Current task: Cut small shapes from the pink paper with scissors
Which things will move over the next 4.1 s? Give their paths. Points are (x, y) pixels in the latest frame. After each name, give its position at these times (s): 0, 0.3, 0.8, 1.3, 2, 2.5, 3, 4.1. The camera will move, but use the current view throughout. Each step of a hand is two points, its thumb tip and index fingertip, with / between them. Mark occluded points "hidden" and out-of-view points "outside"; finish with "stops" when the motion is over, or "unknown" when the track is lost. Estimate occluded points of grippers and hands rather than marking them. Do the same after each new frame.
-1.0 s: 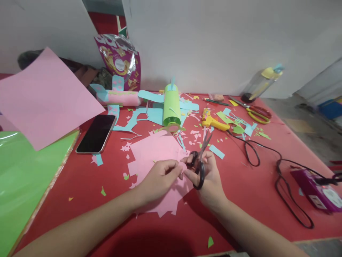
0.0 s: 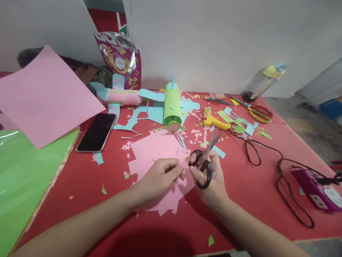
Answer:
black-handled scissors: (206, 156) (206, 155) (203, 156) (202, 156) (201, 157) (196, 158) (181, 169) (180, 170)
small pink paper piece: (184, 165) (184, 164) (184, 164) (184, 164) (183, 164) (182, 164) (167, 145) (174, 155)
left hand: (185, 165)/(180, 181) (182, 165)/(179, 178) (182, 166)/(179, 181) (183, 166)/(178, 181) (182, 166)/(180, 180) (179, 162)/(175, 173) (167, 145)/(162, 156) (172, 155)/(164, 166)
right hand: (190, 167)/(205, 161) (190, 167)/(204, 160) (187, 167)/(204, 161) (186, 166)/(202, 161) (186, 166)/(202, 161) (184, 167)/(198, 162) (188, 188)/(183, 175) (189, 189)/(182, 176)

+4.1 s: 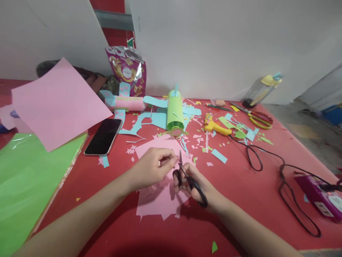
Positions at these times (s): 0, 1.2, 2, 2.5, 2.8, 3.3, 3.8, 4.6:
black-handled scissors: (183, 173) (184, 172) (182, 176) (184, 176) (184, 176) (182, 175) (198, 162) (187, 169)
small pink paper piece: (177, 158) (179, 160) (179, 161) (180, 164) (180, 164) (179, 162) (182, 170) (179, 177)
left hand: (175, 158)/(168, 169) (181, 158)/(176, 174) (180, 160)/(175, 175) (181, 163)/(177, 176) (181, 162)/(177, 176) (180, 161)/(174, 176) (180, 173)/(174, 182) (177, 180)/(167, 182)
right hand: (193, 191)/(185, 180) (190, 185)/(185, 180) (183, 184)/(184, 184) (187, 185)/(183, 183) (186, 185)/(183, 182) (182, 182)/(184, 182) (185, 171)/(196, 166) (177, 185)/(190, 172)

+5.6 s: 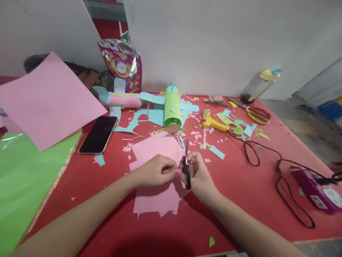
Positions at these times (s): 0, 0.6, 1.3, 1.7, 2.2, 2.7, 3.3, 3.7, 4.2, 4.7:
black-handled scissors: (186, 162) (194, 157) (191, 156) (188, 160) (183, 164) (184, 165) (183, 164) stops
small pink paper piece: (178, 171) (179, 165) (179, 164) (174, 152) (174, 140) (176, 145) stops
left hand: (177, 170)/(167, 178) (176, 163)/(175, 174) (178, 164)/(175, 175) (172, 151)/(168, 162) (174, 142)/(169, 152) (175, 147)/(170, 158) stops
right hand: (176, 174)/(189, 162) (181, 168)/(195, 160) (178, 168)/(193, 158) (178, 171)/(192, 162) (189, 178)/(187, 171) (192, 181)/(186, 172) (191, 181)/(185, 173) (192, 178)/(186, 173) (195, 181)/(185, 173) (196, 181)/(186, 174)

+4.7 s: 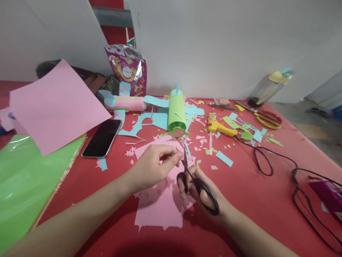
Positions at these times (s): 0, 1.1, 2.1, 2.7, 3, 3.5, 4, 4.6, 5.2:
black-handled scissors: (188, 171) (187, 172) (203, 165) (203, 165) (202, 165) (189, 172) stops
small pink paper piece: (181, 153) (177, 151) (179, 168) (188, 174) (188, 173) (172, 146) (179, 155) (181, 157) (182, 156)
left hand: (182, 154)/(175, 168) (178, 153)/(170, 166) (174, 171)/(170, 180) (184, 176)/(173, 183) (185, 175)/(181, 187) (174, 146)/(171, 156) (177, 154)/(175, 165) (178, 157)/(169, 167) (180, 157)/(171, 170)
right hand: (204, 194)/(192, 183) (194, 185)/(193, 177) (191, 175)/(205, 169) (190, 176)/(204, 168) (189, 175)/(203, 168) (194, 189)/(192, 178) (195, 195)/(191, 182) (194, 194)/(187, 181) (200, 196)/(189, 181)

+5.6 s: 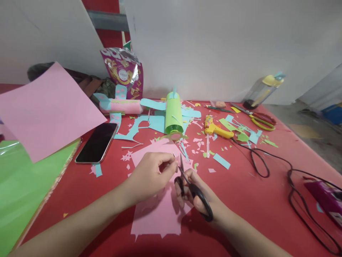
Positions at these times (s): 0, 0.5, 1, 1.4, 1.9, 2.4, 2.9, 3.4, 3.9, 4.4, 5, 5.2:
black-handled scissors: (185, 178) (184, 180) (184, 180) (183, 179) (203, 164) (203, 165) (202, 166) (198, 169) (188, 174) (183, 178) (182, 181) (181, 181)
small pink paper piece: (178, 161) (176, 161) (176, 160) (175, 156) (185, 173) (186, 177) (185, 179) (185, 179) (171, 149) (173, 154) (175, 165) (175, 165)
left hand: (175, 162)/(166, 175) (175, 161)/(166, 175) (175, 162)/(167, 175) (174, 159)/(168, 172) (181, 172)/(171, 185) (185, 179)/(180, 192) (184, 181)/(183, 193) (185, 179)/(170, 191) (170, 152)/(167, 164) (171, 156)/(166, 168) (175, 166)/(167, 179) (175, 166)/(167, 179)
right hand: (193, 199)/(187, 187) (194, 197)/(189, 187) (191, 198)/(188, 188) (192, 198)/(187, 185) (188, 177)/(201, 171) (187, 181)/(202, 172) (189, 181)/(202, 172) (186, 182)/(199, 173) (185, 185)/(192, 180) (189, 200)/(186, 185) (195, 209)/(185, 188) (196, 210)/(185, 188)

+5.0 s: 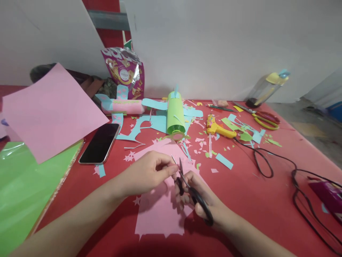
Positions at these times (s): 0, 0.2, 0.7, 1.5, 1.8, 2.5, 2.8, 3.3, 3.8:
left hand: (178, 167)/(170, 180) (178, 167)/(170, 180) (178, 168)/(170, 181) (180, 164)/(178, 180) (182, 164)/(181, 180) (183, 164)/(181, 182) (182, 166)/(180, 183) (181, 168)/(177, 186) (182, 169)/(178, 187)
right hand: (199, 211)/(189, 189) (200, 212)/(188, 190) (194, 207)/(187, 190) (195, 201)/(187, 190) (195, 197)/(186, 188) (199, 196)/(188, 188) (196, 195)/(187, 189) (193, 196)/(187, 191) (193, 198)/(186, 192)

